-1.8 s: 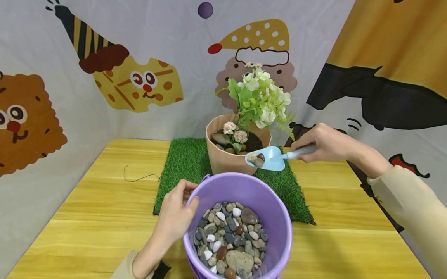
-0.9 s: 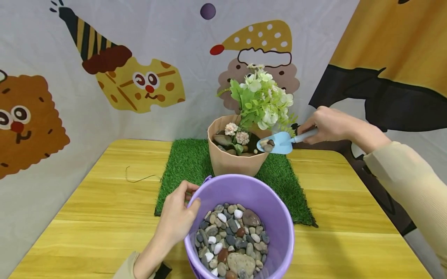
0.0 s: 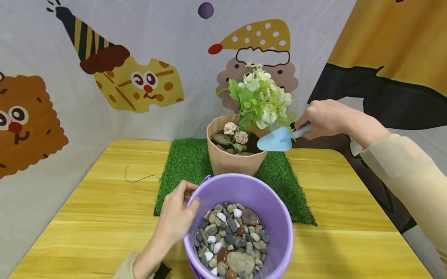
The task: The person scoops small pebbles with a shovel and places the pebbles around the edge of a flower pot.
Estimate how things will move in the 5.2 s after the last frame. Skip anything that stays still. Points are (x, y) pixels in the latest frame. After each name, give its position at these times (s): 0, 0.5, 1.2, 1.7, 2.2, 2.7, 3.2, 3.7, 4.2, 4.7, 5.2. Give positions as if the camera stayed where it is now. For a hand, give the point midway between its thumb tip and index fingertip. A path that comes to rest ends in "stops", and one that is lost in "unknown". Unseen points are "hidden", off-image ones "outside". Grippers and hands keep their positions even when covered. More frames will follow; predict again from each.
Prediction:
light blue toy shovel: (283, 139) (278, 144) (257, 191) (241, 212) (234, 218) (231, 223) (228, 232) (238, 221) (246, 205) (259, 186) (271, 165)
scoop of small pebbles: hidden hidden hidden hidden (214, 231) (212, 233) (210, 240) (217, 230) (225, 210) (235, 186) (250, 160)
right hand: (303, 136) (300, 142) (282, 185) (263, 206) (250, 213) (252, 219) (250, 224) (258, 214) (269, 201) (278, 186) (289, 168)

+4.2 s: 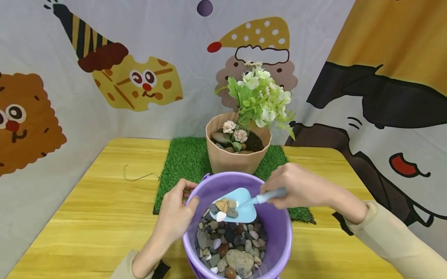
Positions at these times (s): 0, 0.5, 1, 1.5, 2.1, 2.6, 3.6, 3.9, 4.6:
light blue toy shovel: (245, 203) (258, 185) (270, 164) (279, 151) (283, 145) (283, 142) (281, 140) (282, 139) (276, 157)
scoop of small pebbles: (224, 208) (234, 185) (249, 158) (260, 142) (266, 141) (268, 141) (257, 144) stops
right hand: (267, 200) (277, 184) (288, 166) (295, 154) (298, 149) (298, 145) (305, 137) (304, 139) (297, 159)

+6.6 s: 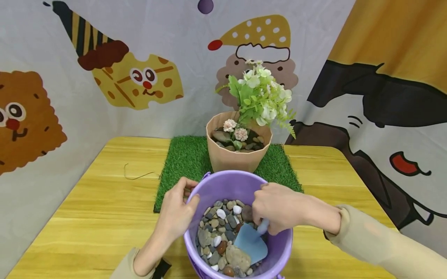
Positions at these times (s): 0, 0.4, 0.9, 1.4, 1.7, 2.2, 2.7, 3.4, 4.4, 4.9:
light blue toy shovel: (254, 240) (252, 240) (243, 237) (235, 230) (237, 225) (244, 216) (256, 200) (268, 180) (275, 155) (279, 145)
large beige stone: (237, 257) (236, 256) (224, 252) (214, 239) (216, 233) (223, 220) (235, 201) (247, 179) (256, 148) (261, 137)
right hand: (274, 226) (272, 227) (261, 226) (253, 221) (256, 216) (265, 208) (277, 194) (290, 178) (295, 157) (296, 148)

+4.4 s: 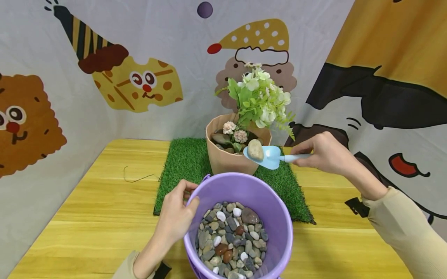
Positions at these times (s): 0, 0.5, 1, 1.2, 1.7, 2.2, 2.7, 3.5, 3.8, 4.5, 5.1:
light blue toy shovel: (275, 157) (278, 148) (276, 143) (274, 140) (268, 138) (264, 139) (263, 136) (277, 156) (270, 172) (258, 206) (247, 217)
large beige stone: (256, 150) (260, 140) (260, 136) (258, 135) (255, 134) (252, 136) (249, 139) stops
right hand: (294, 160) (295, 150) (290, 145) (288, 143) (283, 140) (282, 134) (280, 128) (299, 161) (298, 176) (284, 204) (269, 215)

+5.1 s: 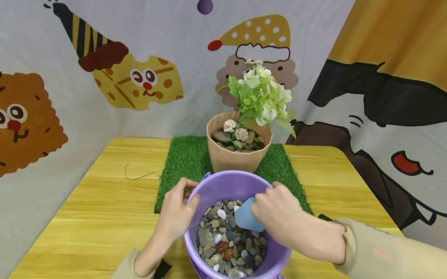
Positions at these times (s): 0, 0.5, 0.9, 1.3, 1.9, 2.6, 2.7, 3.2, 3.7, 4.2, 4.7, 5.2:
light blue toy shovel: (248, 215) (234, 227) (235, 226) (236, 227) (238, 229) (233, 236) (233, 234) (237, 221) (240, 216) (247, 210) (249, 208) (261, 187)
scoop of small pebbles: hidden hidden hidden hidden (215, 242) (216, 247) (215, 245) (217, 228) (220, 221) (226, 214) (228, 212) (239, 187)
right hand: (270, 213) (254, 221) (257, 225) (259, 223) (258, 220) (250, 229) (251, 227) (255, 213) (259, 209) (267, 204) (270, 202) (282, 185)

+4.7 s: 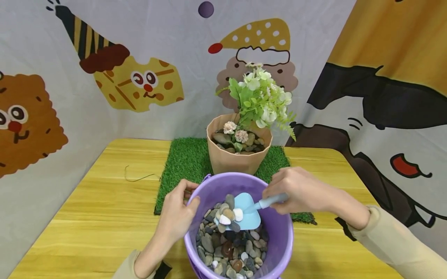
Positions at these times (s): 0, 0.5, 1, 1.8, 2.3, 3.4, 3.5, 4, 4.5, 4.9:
light blue toy shovel: (249, 210) (261, 189) (273, 167) (274, 143) (268, 140) (261, 136) stops
scoop of small pebbles: (228, 214) (239, 189) (251, 162) (257, 139) (254, 137) (252, 133) stops
right hand: (270, 204) (282, 187) (293, 168) (289, 147) (279, 143) (276, 139) (275, 137) (273, 135) (273, 131) (272, 130)

